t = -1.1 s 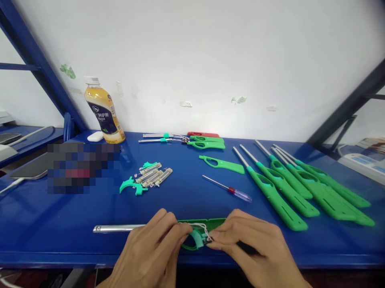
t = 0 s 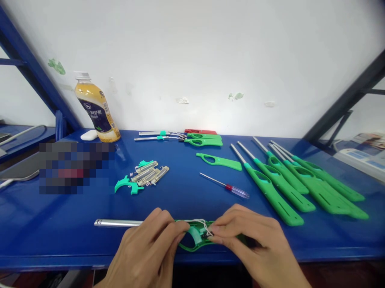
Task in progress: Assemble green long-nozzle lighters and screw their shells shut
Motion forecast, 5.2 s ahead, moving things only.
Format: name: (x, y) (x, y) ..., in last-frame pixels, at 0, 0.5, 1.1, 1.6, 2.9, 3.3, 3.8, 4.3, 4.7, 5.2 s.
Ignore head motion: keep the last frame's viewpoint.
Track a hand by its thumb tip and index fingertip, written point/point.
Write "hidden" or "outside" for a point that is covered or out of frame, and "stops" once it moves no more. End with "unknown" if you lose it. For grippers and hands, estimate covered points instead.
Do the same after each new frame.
left hand: (172, 229)/(188, 228) (168, 230)/(185, 230) (171, 228)/(187, 227) (168, 228)/(187, 227) (170, 234)/(187, 240) (175, 225)/(190, 225) (183, 214)/(190, 219) (182, 211)/(191, 218) (182, 210)/(190, 216) (179, 206)/(188, 209)
right hand: (210, 233)/(213, 245) (216, 232)/(209, 247) (220, 235)/(210, 246) (219, 235)/(209, 246) (218, 240)/(211, 258) (214, 237)/(205, 229) (208, 227)/(200, 219) (206, 229)/(204, 209) (208, 226)/(206, 209) (207, 232)/(196, 230)

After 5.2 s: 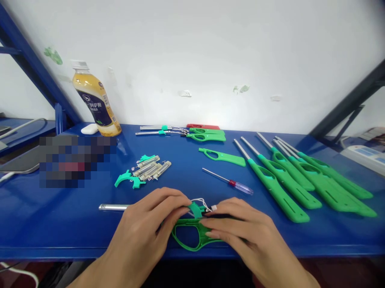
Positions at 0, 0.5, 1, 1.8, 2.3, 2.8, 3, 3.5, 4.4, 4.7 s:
left hand: (182, 201)/(191, 205) (184, 206)/(191, 212) (168, 208)/(194, 209) (172, 211)/(195, 213) (168, 213)/(198, 212) (172, 215)/(197, 213) (171, 218)/(197, 213) (171, 218)/(199, 216) (197, 234)/(200, 224) (197, 234)/(202, 225)
right hand: (210, 228)/(198, 225) (210, 222)/(198, 215) (212, 219)/(208, 221) (213, 219)/(213, 224) (210, 228)/(210, 229) (214, 224)/(212, 228) (215, 223)/(213, 227) (218, 227)/(213, 229) (220, 234)/(215, 240) (215, 240)/(214, 244)

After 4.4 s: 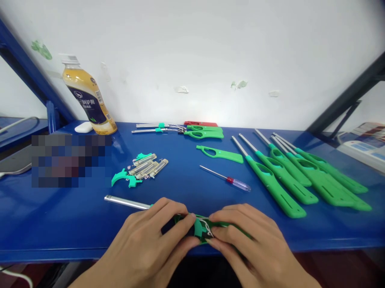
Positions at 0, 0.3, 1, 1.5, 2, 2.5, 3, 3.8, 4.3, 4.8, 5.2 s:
open green lighter body with long metal nozzle: (200, 227) (200, 228) (203, 229) (204, 229) (205, 230) (209, 227) (201, 225) (201, 225) stops
left hand: (194, 232)/(198, 222) (194, 233)/(199, 223) (186, 233)/(200, 224) (185, 244)/(200, 226) (192, 255)/(198, 243) (176, 229)/(201, 220) (159, 219)/(171, 218) (152, 220)/(175, 219) (156, 224)/(175, 219) (176, 215)/(191, 209) (171, 220)/(194, 215)
right hand: (217, 232)/(213, 238) (213, 237)/(211, 241) (220, 235)/(212, 243) (215, 241)/(211, 240) (213, 236)/(215, 231) (213, 233)/(208, 211) (214, 231)/(205, 211) (214, 231)/(204, 213) (213, 234)/(202, 203) (205, 213)/(190, 215) (214, 214)/(196, 220)

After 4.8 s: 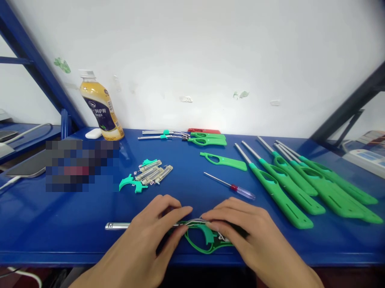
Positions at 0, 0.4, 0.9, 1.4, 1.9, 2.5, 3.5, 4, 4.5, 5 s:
clear plastic fuel tank: (164, 174) (164, 174) (164, 174) (164, 174) (159, 179) (176, 177) (201, 201) (200, 203) (198, 212) (233, 198)
left hand: (181, 222)/(196, 216) (176, 226)/(199, 222) (169, 213)/(185, 200) (147, 184)/(151, 184) (149, 182)/(152, 185) (147, 179)/(150, 187) (172, 197)/(183, 204) (172, 200)/(182, 208) (164, 226)/(160, 249) (188, 210)/(200, 208)
right hand: (210, 220)/(195, 222) (219, 221)/(201, 227) (222, 219)/(209, 216) (218, 210)/(204, 196) (179, 179)/(165, 172) (184, 178)/(180, 176) (208, 206)/(196, 196) (210, 205)/(193, 194) (229, 205)/(198, 202) (240, 200)/(225, 199)

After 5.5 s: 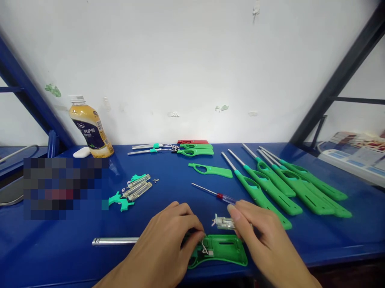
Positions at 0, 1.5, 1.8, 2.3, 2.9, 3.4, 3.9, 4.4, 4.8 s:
clear plastic fuel tank: (227, 223) (222, 239) (222, 239) (219, 240) (221, 240) (218, 242) (225, 235) (224, 235) (226, 238)
left hand: (198, 227)/(205, 240) (192, 232)/(204, 240) (192, 234)/(205, 241) (192, 233)/(204, 242) (192, 231)/(202, 240) (190, 237)/(204, 249) (188, 231)/(201, 237) (188, 237)/(201, 240) (178, 240)/(195, 232)
right hand: (229, 207)/(247, 240) (222, 219)/(241, 253) (222, 219)/(240, 254) (218, 223)/(234, 254) (224, 223)/(237, 256) (219, 225)/(228, 252) (216, 237)/(213, 230) (226, 231)/(217, 226) (223, 232)/(220, 233)

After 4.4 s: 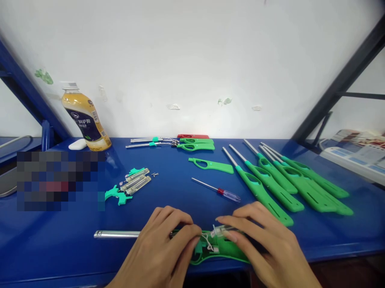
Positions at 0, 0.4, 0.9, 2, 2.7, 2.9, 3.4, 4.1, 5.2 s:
open green lighter body with long metal nozzle: (201, 246) (200, 244) (200, 244) (207, 247) (205, 242) (196, 242) (191, 242) (184, 241) (183, 239)
green lighter shell cover: (214, 166) (214, 166) (214, 166) (214, 166) (214, 166) (212, 165) (221, 179) (206, 241) (204, 239)
left hand: (188, 232)/(201, 235) (177, 235)/(195, 228) (192, 248)/(197, 236) (187, 243)/(210, 242) (186, 241)/(207, 235) (176, 231)/(196, 219) (141, 206)/(156, 188) (161, 229)/(178, 224) (157, 224)/(176, 228)
right hand: (228, 228)/(218, 222) (225, 229)/(221, 229) (227, 229)/(219, 233) (223, 237)/(212, 234) (233, 186)/(220, 178) (216, 177)/(211, 167) (230, 189)/(212, 174) (226, 250)/(217, 245) (225, 246)/(211, 235)

